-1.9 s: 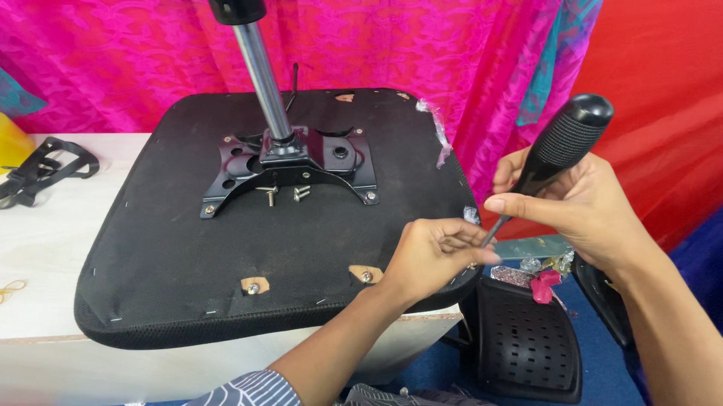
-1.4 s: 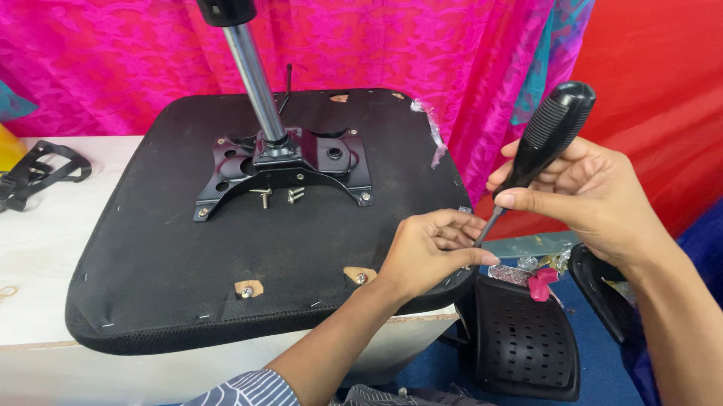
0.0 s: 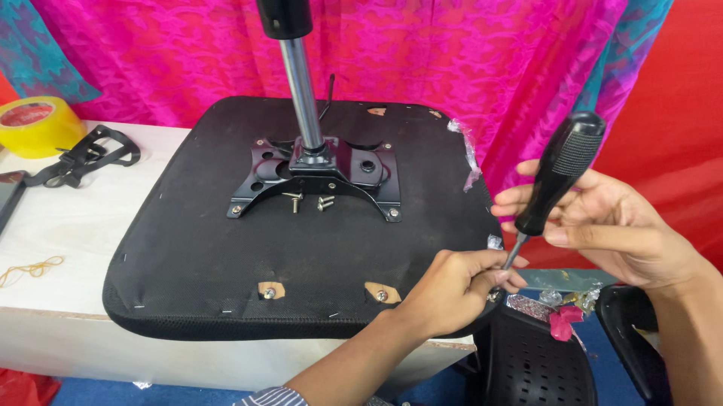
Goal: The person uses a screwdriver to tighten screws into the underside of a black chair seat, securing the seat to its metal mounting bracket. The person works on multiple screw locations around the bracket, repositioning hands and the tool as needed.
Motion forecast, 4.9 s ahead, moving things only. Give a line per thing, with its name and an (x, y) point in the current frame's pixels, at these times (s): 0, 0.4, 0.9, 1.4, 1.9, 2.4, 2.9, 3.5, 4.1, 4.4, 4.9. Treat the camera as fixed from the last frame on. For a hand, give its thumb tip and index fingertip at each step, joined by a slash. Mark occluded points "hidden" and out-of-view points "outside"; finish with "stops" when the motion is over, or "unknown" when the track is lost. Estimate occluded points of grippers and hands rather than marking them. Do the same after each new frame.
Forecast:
black-handled screwdriver: (547, 194) (545, 195) (560, 194) (566, 196) (578, 205) (562, 196) (549, 193) (544, 195) (560, 204) (551, 203) (548, 199)
left hand: (505, 272)/(523, 265) (508, 281)/(513, 267) (510, 290)/(508, 255) (499, 272)/(515, 265) (509, 280)/(513, 262) (509, 286)/(508, 265) (509, 271)/(519, 255) (513, 291)/(520, 268) (508, 283)/(517, 269) (507, 280)/(519, 268) (500, 278)/(516, 261)
right hand: (555, 233)/(523, 178) (530, 237)/(512, 197) (531, 238)/(533, 205) (542, 232)/(516, 182) (527, 240)/(539, 209) (553, 235)/(530, 193) (542, 222)/(527, 179) (529, 224)/(525, 192) (535, 236)/(525, 197) (543, 237)/(531, 205) (543, 237)/(535, 205)

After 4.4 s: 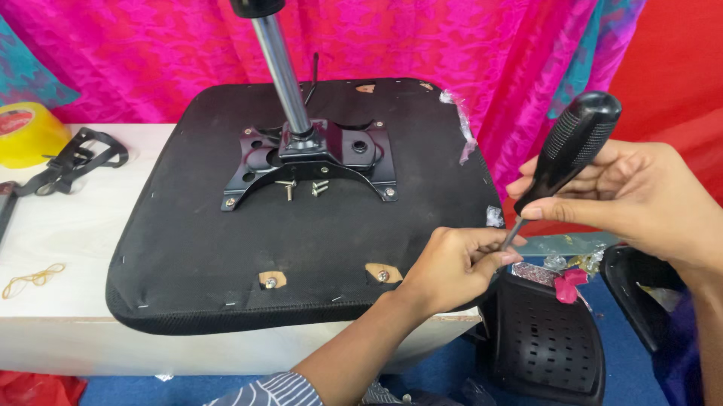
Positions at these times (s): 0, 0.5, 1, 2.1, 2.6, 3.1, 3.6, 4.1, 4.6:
black-handled screwdriver: (551, 173) (548, 169) (553, 172) (554, 180) (556, 178) (538, 181) (536, 177) (533, 172) (562, 189)
left hand: (509, 256)/(521, 243) (502, 254)/(518, 235) (504, 255)/(517, 243) (515, 273)/(514, 244) (505, 250)/(525, 240) (509, 255)/(524, 242) stops
right hand: (544, 209)/(530, 177) (544, 208)/(534, 176) (544, 216)/(526, 175) (541, 214)/(536, 183) (548, 217)/(529, 161) (545, 220)/(524, 183) (536, 225)/(515, 178) (510, 215)/(509, 176) (592, 218)/(574, 215)

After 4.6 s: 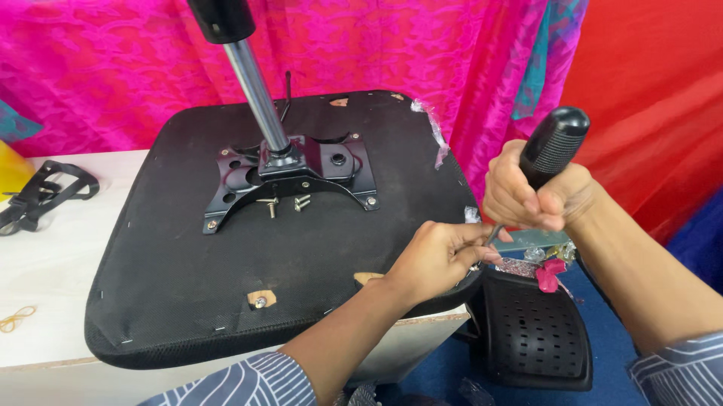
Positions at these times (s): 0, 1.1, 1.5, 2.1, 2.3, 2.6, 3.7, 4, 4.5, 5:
black-handled screwdriver: (531, 180) (521, 176) (515, 170) (514, 171) (509, 170) (521, 177) (390, 184) (338, 167) (355, 82) (399, 45)
silver screw: (272, 210) (272, 210) (272, 210) (272, 210) (272, 210) (272, 210) (241, 201) (233, 199) (235, 145) (236, 104)
left hand: (491, 249)/(506, 236) (476, 242)/(502, 231) (478, 241)/(495, 228) (478, 243)/(495, 238) (474, 251)/(488, 247) (483, 249)/(496, 239) (302, 204)/(293, 192) (265, 208)/(259, 197) (230, 180)/(243, 173) (253, 117)/(251, 111)
right hand: (560, 206)/(544, 205) (599, 150)/(514, 180) (525, 102)/(524, 137) (523, 172)/(529, 185) (500, 144)/(516, 168) (498, 144)/(518, 173) (371, 225)/(383, 215) (336, 205)/(334, 191) (345, 103)/(345, 86) (384, 60)/(394, 31)

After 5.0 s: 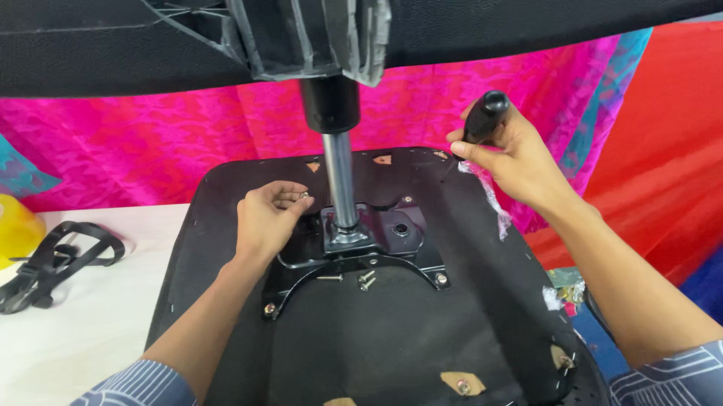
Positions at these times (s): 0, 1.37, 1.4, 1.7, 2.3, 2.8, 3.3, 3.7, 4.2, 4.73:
black-handled screwdriver: (474, 133) (372, 99) (372, 98) (368, 101) (368, 93) (352, 84) (334, 94) (327, 96) (315, 91) (318, 86)
silver screw: (305, 196) hidden hidden hidden hidden hidden hidden (321, 169) (324, 165) (323, 161)
left hand: (307, 198)/(301, 190) (310, 147)/(311, 150) (312, 147)/(312, 149) (307, 151)/(303, 151) (314, 164)/(309, 157) (314, 163)/(309, 158) (308, 160)/(306, 155) (299, 157)/(302, 154) (321, 147)/(315, 141) (313, 141)/(305, 133)
right hand: (458, 147)/(468, 119) (365, 101)/(372, 87) (365, 100)/(372, 86) (360, 106)/(371, 87) (360, 100)/(364, 71) (344, 95)/(347, 70) (326, 103)/(332, 76) (317, 105)/(320, 84) (308, 106)/(313, 75) (309, 104)/(317, 76)

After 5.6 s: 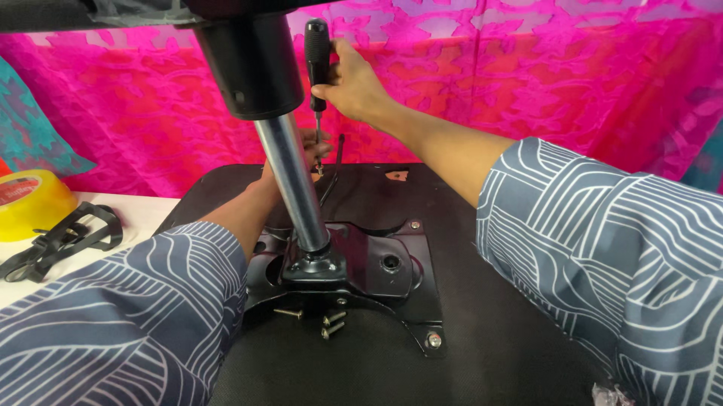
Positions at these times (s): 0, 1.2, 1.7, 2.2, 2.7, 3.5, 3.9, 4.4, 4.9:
black-handled screwdriver: (319, 86) (319, 90) (317, 88) (299, 87) (314, 84) (314, 89) (310, 89) (315, 94) (308, 101)
left hand: (328, 147)/(325, 140) (332, 141)/(323, 133) (328, 142)/(321, 133) (313, 137)/(315, 129) (325, 142)/(323, 135) (320, 147)/(309, 140) (319, 151)/(312, 138) (306, 144)/(317, 135) (326, 155)/(316, 155)
right hand: (314, 90)/(321, 50) (303, 101)/(324, 68) (310, 102)/(319, 85) (337, 118)/(304, 63) (315, 97)/(316, 71) (307, 95)/(321, 75) (312, 91)/(314, 57) (300, 102)/(302, 72) (299, 110)/(307, 89)

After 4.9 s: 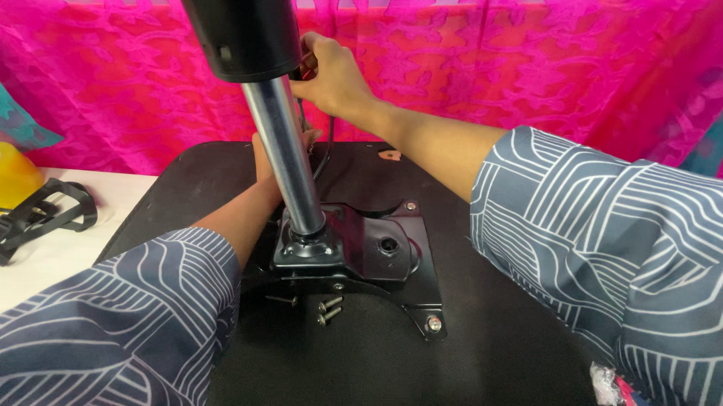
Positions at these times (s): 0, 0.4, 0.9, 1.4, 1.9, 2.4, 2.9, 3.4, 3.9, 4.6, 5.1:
black-handled screwdriver: (298, 77) (305, 63) (312, 67) (305, 60) (303, 58) (302, 63) (305, 73) (310, 61) (310, 65) (303, 67) (317, 67)
left hand: (316, 136)/(306, 136) (299, 129)/(310, 120) (315, 132)/(309, 132) (318, 139)/(302, 130) (313, 132)/(305, 127) (310, 132)/(306, 124) (305, 136)/(308, 127) (305, 129)/(305, 121) (315, 136)/(308, 126) (301, 127)/(307, 120) (309, 131)/(313, 123)
right hand: (288, 86)/(297, 63) (292, 74)/(298, 33) (295, 80)/(305, 58) (299, 74)/(310, 55) (299, 68)/(301, 41) (289, 71)/(294, 34) (291, 83)/(288, 42) (297, 75)/(304, 51) (296, 81)/(301, 53) (297, 78)/(299, 43) (306, 77)/(313, 47)

